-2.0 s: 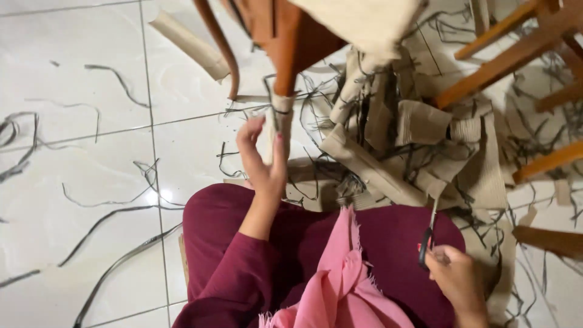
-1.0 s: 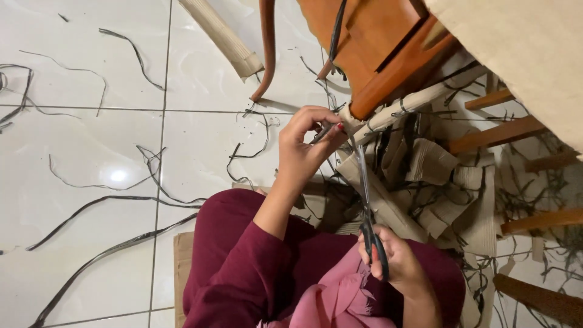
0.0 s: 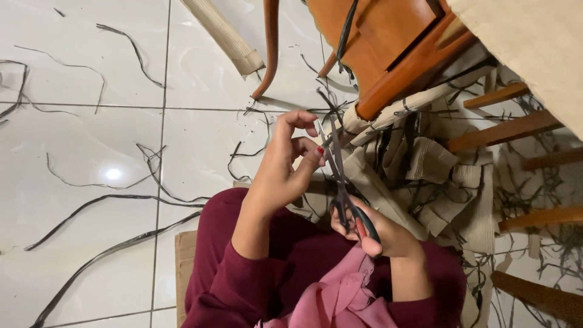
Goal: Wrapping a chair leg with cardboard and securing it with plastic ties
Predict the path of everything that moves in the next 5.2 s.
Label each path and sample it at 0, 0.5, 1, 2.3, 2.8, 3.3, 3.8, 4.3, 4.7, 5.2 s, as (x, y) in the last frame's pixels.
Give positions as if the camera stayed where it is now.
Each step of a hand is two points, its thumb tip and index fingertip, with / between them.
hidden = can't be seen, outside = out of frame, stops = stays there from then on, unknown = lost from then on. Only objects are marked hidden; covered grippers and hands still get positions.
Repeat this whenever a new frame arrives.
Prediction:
black-handled scissors: (342, 187) (353, 181) (376, 220) (354, 202) (349, 188) (349, 193) (351, 200) (352, 210) stops
black plastic tie strip: (326, 142) (321, 145) (365, 190) hidden hidden (336, 182) (348, 172) (347, 162) (366, 146) (353, 137)
left hand: (315, 150)/(312, 118) (311, 148)/(293, 125) (360, 194)/(368, 181) (300, 193)/(300, 183) (321, 216)/(318, 212) (327, 190)/(323, 186) (342, 176)/(337, 182) (338, 160)/(324, 139) (339, 150)/(337, 122) (346, 138)/(349, 117)
right hand: (369, 251)/(331, 204) (364, 237)/(347, 213) (388, 241)/(396, 241) (347, 216)/(348, 222) (322, 178)/(324, 167) (350, 177)/(348, 172) (366, 189)/(364, 179) (370, 185)/(360, 180) (374, 179)/(375, 180) (356, 144)/(358, 141)

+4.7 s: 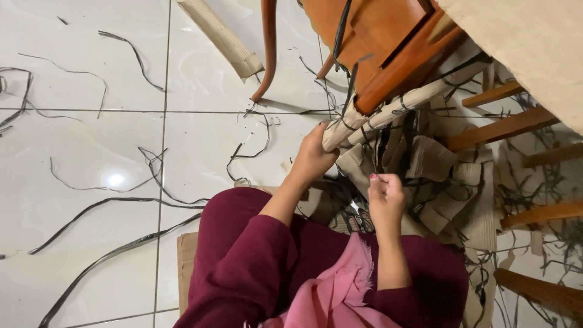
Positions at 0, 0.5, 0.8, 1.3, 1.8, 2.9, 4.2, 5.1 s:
black plastic tie strip: (364, 146) (351, 137) (340, 150) (327, 112) (318, 114) (329, 145) (319, 153) (335, 163)
left hand: (338, 150)/(335, 123) (344, 138)/(346, 117) (339, 145)/(340, 119) (322, 120)/(323, 96) (334, 123)/(333, 99) (333, 150)/(335, 158) (294, 169)/(299, 182) (328, 147)/(332, 145)
right hand: (372, 179)/(374, 179) (353, 144)/(355, 141) (332, 141)/(339, 135) (329, 141)/(337, 136) (332, 143)/(339, 136) (333, 138)/(343, 142) (325, 153)/(321, 153) (335, 146)/(328, 151)

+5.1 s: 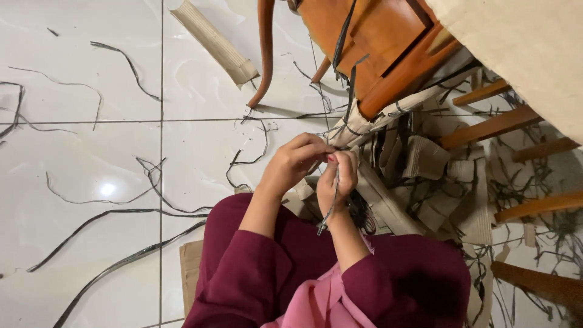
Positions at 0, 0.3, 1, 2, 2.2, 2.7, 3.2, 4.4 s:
black plastic tie strip: (335, 169) (332, 157) (334, 159) (325, 156) (330, 154) (335, 156) (331, 169) (338, 158)
left hand: (328, 153)/(332, 151) (325, 151)/(325, 155) (326, 157)/(331, 155) (332, 160)/(332, 164) (332, 155)/(333, 162) (330, 152)/(338, 165) (332, 164)/(335, 166) (326, 160)/(331, 166)
right hand: (335, 152)/(328, 157) (332, 158)/(329, 156) (325, 161)/(327, 163) (332, 154)/(351, 126) (341, 155)/(338, 158) (329, 161)/(332, 159) (343, 154)/(336, 150) (359, 171)/(360, 173)

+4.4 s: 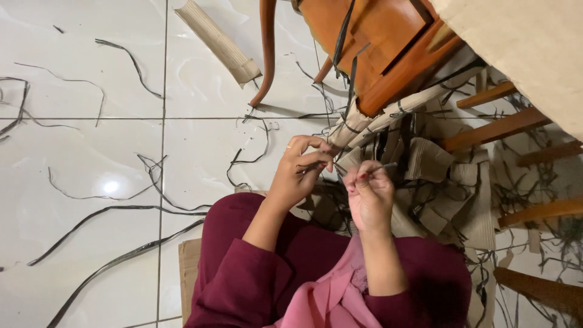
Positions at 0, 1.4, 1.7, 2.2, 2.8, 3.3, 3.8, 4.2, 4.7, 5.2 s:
black plastic tie strip: (341, 159) (347, 154) (352, 155) (341, 148) (331, 145) (336, 148) stops
left hand: (329, 160)/(334, 166) (337, 146)/(333, 148) (340, 150)/(343, 152) (335, 146)/(328, 146) (328, 148)/(320, 145) (328, 152)/(315, 158) (330, 152)/(313, 131) (329, 153)/(314, 137) (334, 152)/(317, 139) (331, 153)/(311, 140)
right hand: (362, 172)/(363, 174) (364, 180)/(360, 181) (329, 175)/(317, 179) (336, 154)/(337, 156) (344, 150)/(336, 150) (341, 149)/(340, 151) (338, 151)/(335, 153) (336, 150)/(334, 151) (337, 156)/(338, 154) (332, 157)/(338, 154)

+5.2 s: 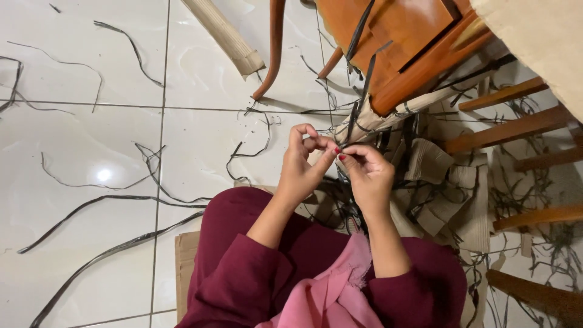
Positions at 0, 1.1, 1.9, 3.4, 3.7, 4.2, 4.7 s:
black plastic tie strip: hidden hidden hidden (365, 186) (346, 184) (343, 180) (347, 182)
left hand: (337, 150)/(317, 136) (298, 202)/(292, 193) (298, 178)/(299, 162) (367, 191)/(367, 190) (343, 177)/(347, 175) (333, 163)/(333, 163) (307, 180)/(322, 171)
right hand: (337, 153)/(343, 151) (339, 222)/(339, 214) (307, 169)/(311, 167) (373, 185)/(368, 186) (358, 194)/(352, 192) (356, 190)/(351, 191) (373, 179)/(370, 179)

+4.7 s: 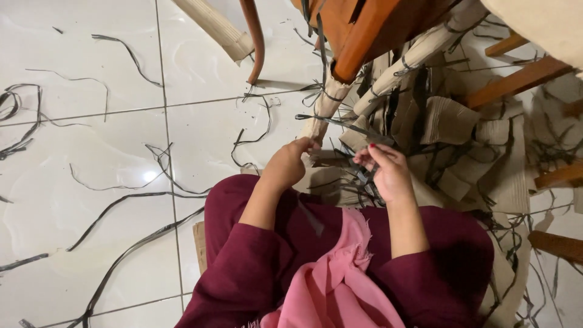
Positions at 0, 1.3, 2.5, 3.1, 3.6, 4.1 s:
black plastic tie strip: (343, 155) (331, 151) (305, 113) (317, 150) (319, 156) (318, 159)
left hand: (299, 158)/(315, 147) (305, 148)/(301, 154) (298, 108)/(305, 104) (315, 152)/(317, 147) (317, 155)/(321, 152) (313, 155)/(315, 152)
right hand: (371, 148)/(367, 148) (359, 154)/(360, 153) (332, 126)/(330, 131) (326, 158)/(324, 153) stops

